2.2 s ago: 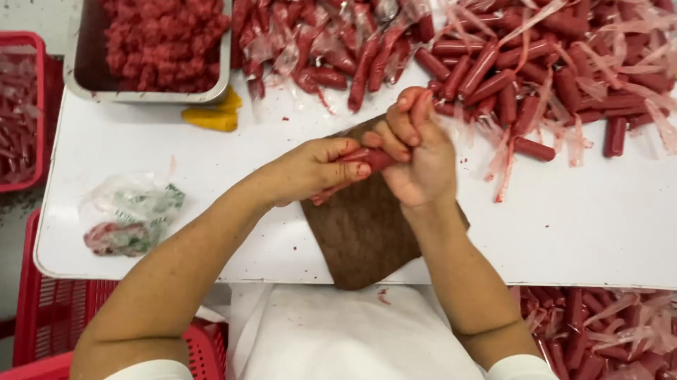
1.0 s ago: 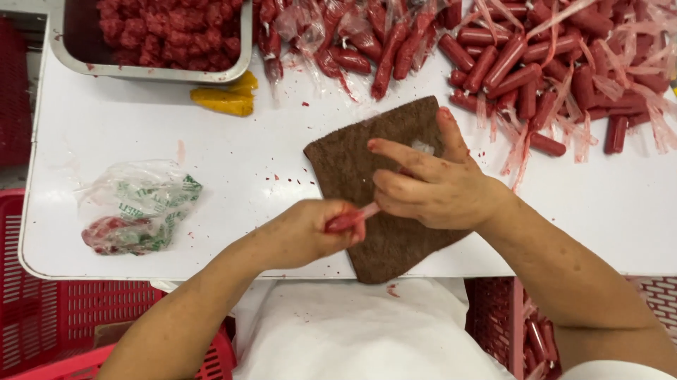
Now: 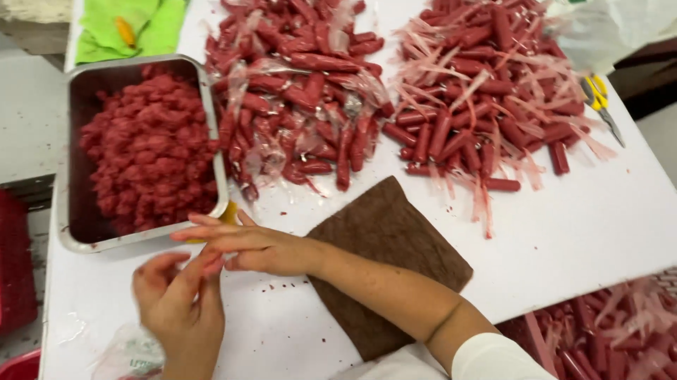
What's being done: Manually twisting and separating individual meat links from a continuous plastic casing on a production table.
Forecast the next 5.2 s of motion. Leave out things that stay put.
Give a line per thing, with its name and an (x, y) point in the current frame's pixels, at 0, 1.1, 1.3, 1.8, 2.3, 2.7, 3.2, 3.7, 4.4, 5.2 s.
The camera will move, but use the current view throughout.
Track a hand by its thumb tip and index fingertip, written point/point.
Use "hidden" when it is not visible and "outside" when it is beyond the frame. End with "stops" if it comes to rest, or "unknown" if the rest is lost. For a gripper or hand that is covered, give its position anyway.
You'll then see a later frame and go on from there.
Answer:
red sausage in plastic casing: hidden (426, 373) (398, 310) (391, 290) (398, 273) (407, 259) (456, 173) (485, 104) stops
red sausage in plastic casing: (360, 145) (360, 145) (360, 145) (360, 145) (360, 145) (360, 145) (360, 145) (376, 156) (386, 285) (364, 313)
left hand: (208, 259)/(206, 252) (404, 352)/(398, 357) (418, 306)/(422, 307) (397, 279)/(398, 292) (419, 308)/(404, 283) (411, 260)/(417, 255) (374, 186)/(383, 160) (387, 168)/(379, 162) (389, 291)/(387, 299) (370, 323)/(375, 324)
right hand: (224, 264)/(201, 275) (448, 375)/outside (424, 285)/(420, 281) (408, 302)/(403, 306) (395, 274)/(395, 266) (395, 262)/(400, 251) (476, 153)/(458, 150) (431, 222)/(417, 206) (401, 290)/(385, 264) (379, 300)/(375, 297)

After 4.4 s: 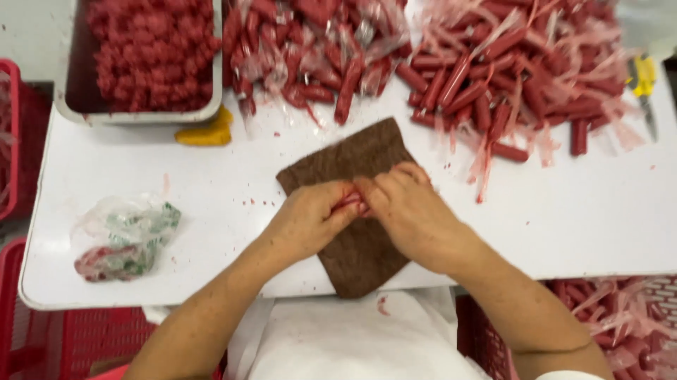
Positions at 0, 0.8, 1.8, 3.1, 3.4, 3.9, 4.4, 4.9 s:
red sausage in plastic casing: (354, 201) (335, 223) (240, 173) (359, 242) (352, 234) (353, 223) (352, 215) (350, 217)
left hand: (357, 207)/(353, 215) (334, 239)/(338, 239) (214, 171)/(222, 165) (334, 260)/(323, 266) (363, 240)/(369, 228) (358, 211)/(353, 224) (364, 240)/(349, 227) (347, 212)/(364, 207)
right hand: (368, 207)/(358, 180) (342, 208)/(341, 210) (201, 101)/(136, 82) (363, 273)/(358, 274) (380, 212)/(378, 207) (363, 234)/(362, 231) (349, 211)/(349, 204) (349, 211)/(348, 207)

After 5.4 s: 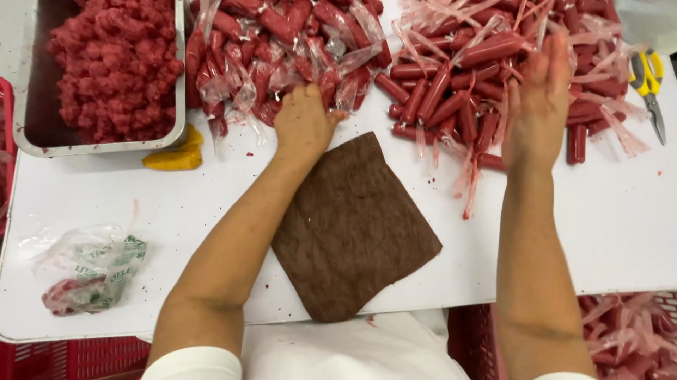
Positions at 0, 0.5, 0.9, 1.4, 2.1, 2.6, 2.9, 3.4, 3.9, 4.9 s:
red sausage in plastic casing: (324, 93) (330, 198) (314, 237) (302, 247) (261, 239) (139, 304) (113, 167) (245, 205) (315, 240) (316, 248)
left hand: (348, 113)/(314, 93) (333, 212)/(336, 202) (320, 244)/(312, 249) (308, 256)/(302, 257) (279, 265)/(284, 226) (142, 298)/(169, 297) (125, 168)/(124, 158) (241, 209)/(242, 213) (306, 283)/(310, 293) (328, 275)/(311, 245)
right hand: (542, 55)/(564, 32) (382, 148)/(369, 151) (337, 245)/(313, 211) (319, 243)/(328, 236) (269, 255)/(273, 234) outside/(114, 2) (136, 178)/(104, 181) (284, 204)/(284, 214) (315, 271)/(309, 278) (321, 256)/(316, 254)

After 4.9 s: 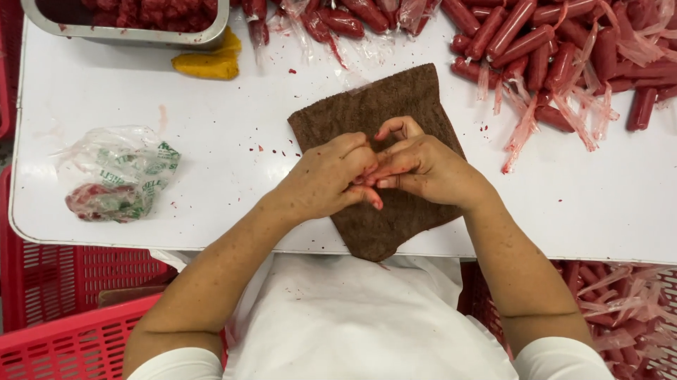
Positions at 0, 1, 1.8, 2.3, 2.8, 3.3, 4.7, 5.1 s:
red sausage in plastic casing: (368, 177) (381, 195) outside hidden hidden hidden hidden hidden
red sausage in plastic casing: hidden hidden outside (393, 139) (355, 151) (350, 135) (293, 158) (166, 195)
left hand: (383, 205)/(365, 174) (391, 196)/(387, 202) outside (383, 165)/(388, 112) (356, 166)/(357, 121) (374, 180)/(347, 110) (313, 200)/(317, 124) (207, 191)/(222, 197)
right hand: (376, 186)/(370, 183) (373, 192)/(367, 184) (444, 122)/(441, 104) (395, 140)/(406, 119) (373, 160)/(377, 132) (429, 82)/(411, 93) (331, 138)/(333, 150) outside

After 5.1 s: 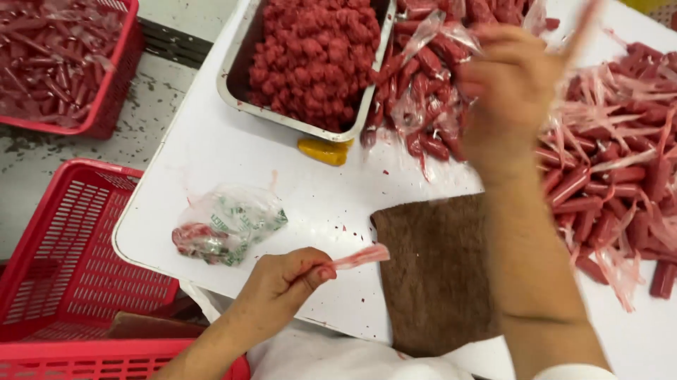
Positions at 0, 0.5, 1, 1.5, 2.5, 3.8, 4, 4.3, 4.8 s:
red sausage in plastic casing: (309, 270) (367, 174) (443, 277) (425, 315) (431, 288) (633, 186) stops
left hand: (328, 269)/(333, 276) (382, 165)/(390, 171) (409, 277)/(433, 264) (416, 323)/(422, 327) (461, 316)/(444, 287) (510, 145)/(520, 146) (555, 176)/(549, 179) (477, 168)/(486, 170) (506, 196)/(503, 153)
right hand: (460, 66)/(458, 63) (380, 190)/(373, 200) (430, 270)/(437, 273) (462, 353)/(453, 353) (457, 298)/(452, 292) (579, 255)/(585, 232) (515, 228)/(565, 189) (540, 140)/(562, 118) (540, 173)/(561, 158)

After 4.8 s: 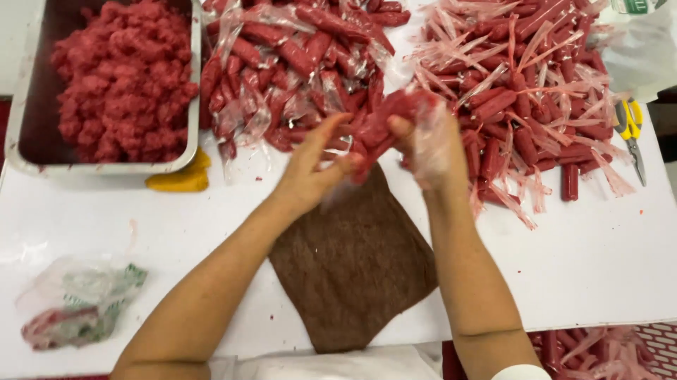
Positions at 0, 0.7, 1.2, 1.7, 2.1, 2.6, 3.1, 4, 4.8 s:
red sausage in plastic casing: (394, 114) (333, 221) (303, 265) (281, 278) (231, 265) (119, 313) (247, 245) (319, 356) (337, 277)
red sausage in plastic casing: (362, 160) (245, 150) stops
left hand: (358, 160)/(344, 117) (344, 237)/(345, 219) (318, 271)/(286, 284) (295, 289)/(304, 269) (254, 294)/(256, 245) (136, 304)/(154, 303) (224, 222)/(230, 232) (301, 322)/(318, 325) (333, 268)/(330, 278)
right hand: (386, 125)/(402, 103) (394, 138)/(378, 132) (335, 257)/(326, 254) (294, 257)/(289, 261) (246, 264)/(240, 263) (81, 91)/(26, 84) (263, 236)/(266, 255) (342, 355)/(350, 351) (344, 292)/(340, 294)

